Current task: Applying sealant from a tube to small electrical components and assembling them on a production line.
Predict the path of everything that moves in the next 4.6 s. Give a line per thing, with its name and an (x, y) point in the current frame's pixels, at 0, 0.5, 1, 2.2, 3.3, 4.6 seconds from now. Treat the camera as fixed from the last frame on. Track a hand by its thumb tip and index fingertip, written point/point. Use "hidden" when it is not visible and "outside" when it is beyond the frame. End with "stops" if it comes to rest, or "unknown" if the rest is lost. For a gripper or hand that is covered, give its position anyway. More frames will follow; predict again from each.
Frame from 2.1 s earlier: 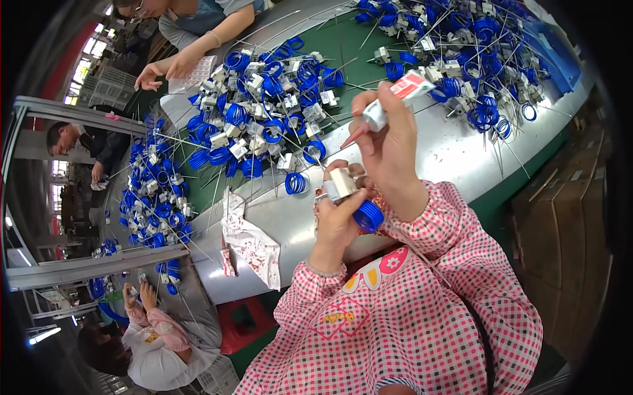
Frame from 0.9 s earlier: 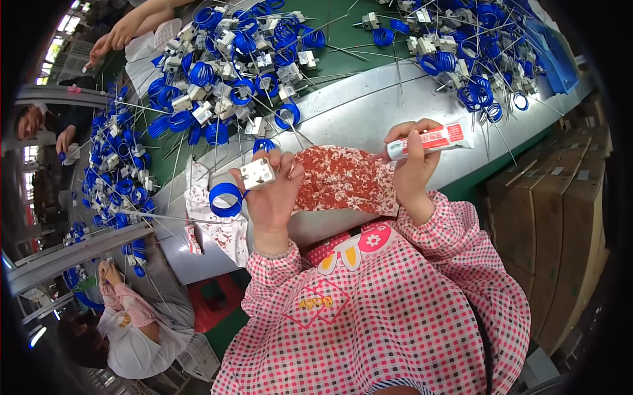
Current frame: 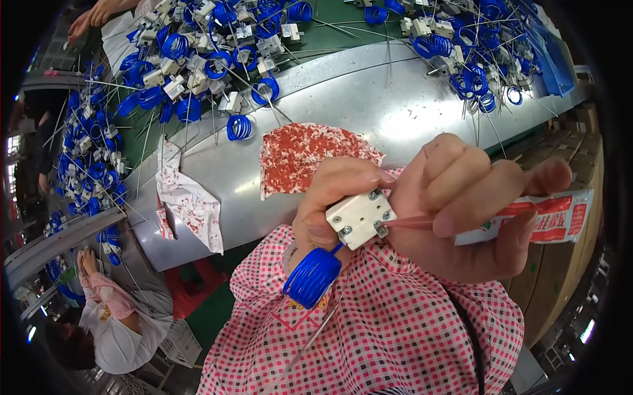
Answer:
red and white sealant tube: (514, 220) (513, 226) (398, 205) (457, 171) (453, 235) (454, 264)
white thermostat with blue coil: (353, 225) (345, 220) (320, 204) (296, 204) (333, 238) (330, 235)
left hand: (287, 242)/(370, 184) (290, 230)/(369, 182) (301, 201)/(322, 184) (262, 194)/(303, 169) (273, 237)/(358, 204) (269, 227)/(351, 203)
right hand: (528, 233)/(565, 142) (526, 239)/(564, 185) (371, 195)/(375, 180) (439, 153)/(445, 128) (486, 240)/(457, 208) (460, 299)/(461, 249)

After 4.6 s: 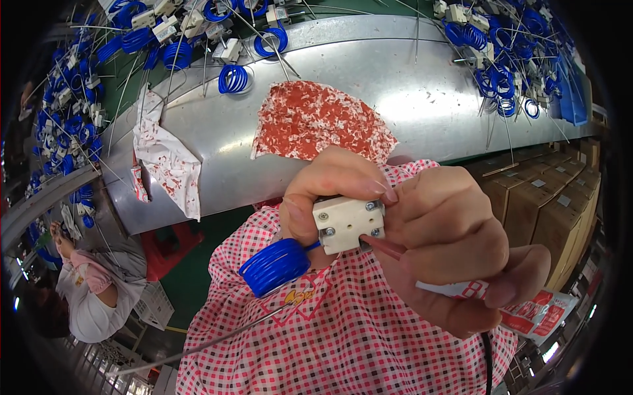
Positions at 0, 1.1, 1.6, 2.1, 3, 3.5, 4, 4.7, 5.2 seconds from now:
red and white sealant tube: (494, 299) (481, 318) (473, 318) (490, 309) (544, 237) (546, 194) (494, 160) (511, 166) (503, 153)
left hand: (260, 209)/(371, 191) (261, 226)/(370, 197) (271, 213)/(374, 200) (281, 236)/(354, 189) unknown
right hand: (488, 334)/(512, 288) (472, 352)/(494, 309) (476, 343)/(496, 302) (478, 340)/(499, 302) (550, 212)/(549, 208) (554, 198)/(545, 151) (475, 142)/(473, 133) (513, 149)/(493, 127) (505, 134)/(483, 115)

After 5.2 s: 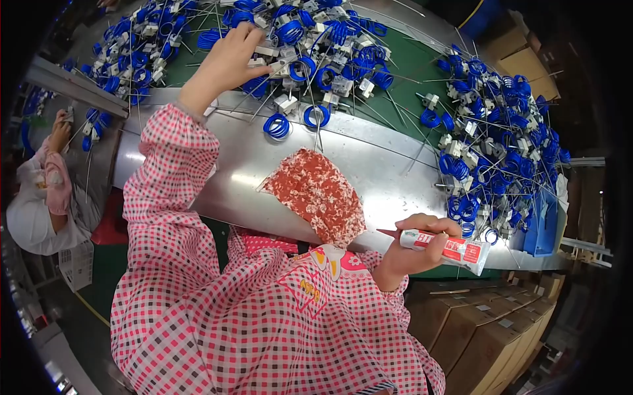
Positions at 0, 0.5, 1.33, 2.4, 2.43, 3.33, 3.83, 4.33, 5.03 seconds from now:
red and white sealant tube: (443, 247) (446, 247) (451, 228) (493, 332) (495, 326) (452, 282) (440, 279) (435, 269) (369, 244)
white thermostat with blue coil: hidden hidden (150, 87) (228, 123) (207, 126) (359, 241) (359, 247) (358, 246) (266, 210)
left hand: (262, 64)/(263, 32) (209, 60)/(208, 51) (150, 94)/(145, 87) (214, 118)/(224, 99) (192, 112)/(209, 97) (369, 168)/(386, 235) (381, 169)/(384, 246) (384, 167)/(385, 247) (260, 163)/(281, 197)
right hand: (447, 233)/(436, 220) (455, 232)/(441, 218) (461, 216)/(449, 207) (512, 326)/(505, 322) (512, 324)/(505, 320) (478, 302)/(483, 256) (468, 282)/(466, 242) (455, 275)/(456, 232) (342, 224)/(356, 215)

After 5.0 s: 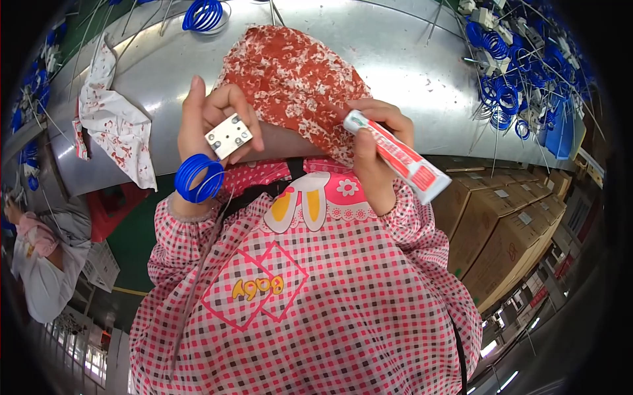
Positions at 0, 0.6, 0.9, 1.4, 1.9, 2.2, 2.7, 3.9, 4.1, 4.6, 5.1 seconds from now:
red and white sealant tube: (396, 155) (359, 164) (377, 166) (496, 257) (491, 286) (501, 250) (341, 174) (397, 105) (409, 103) (478, 140) (425, 144)
white thermostat with blue coil: (226, 142) (233, 137) (235, 137) (328, 203) (349, 224) (309, 188) (234, 148) (249, 143) (248, 142) (283, 163) (259, 146)
heavily red-stained wiping cloth: (295, 87) (294, 84) (294, 87) (281, 86) (281, 86) (281, 86) (289, 84) (294, 98) (297, 96) (305, 90) (305, 90)
left hand: (192, 78)/(242, 115) (207, 70)/(250, 110) (205, 70)/(251, 111) (317, 60)/(365, 174) (366, 78)/(391, 207) (273, 68)/(343, 161) (197, 84)/(248, 123) (216, 77)/(262, 120) (216, 77)/(262, 120) (258, 61)/(311, 131) (230, 69)/(283, 123)
right hand: (349, 128)/(369, 112) (322, 142)/(339, 121) (336, 139)/(353, 123) (537, 277)/(552, 234) (513, 292)/(544, 256) (525, 268)/(533, 216) (328, 152)/(316, 136) (357, 102)/(357, 95) (371, 92)/(369, 92) (506, 138)/(478, 100) (394, 122)/(396, 106)

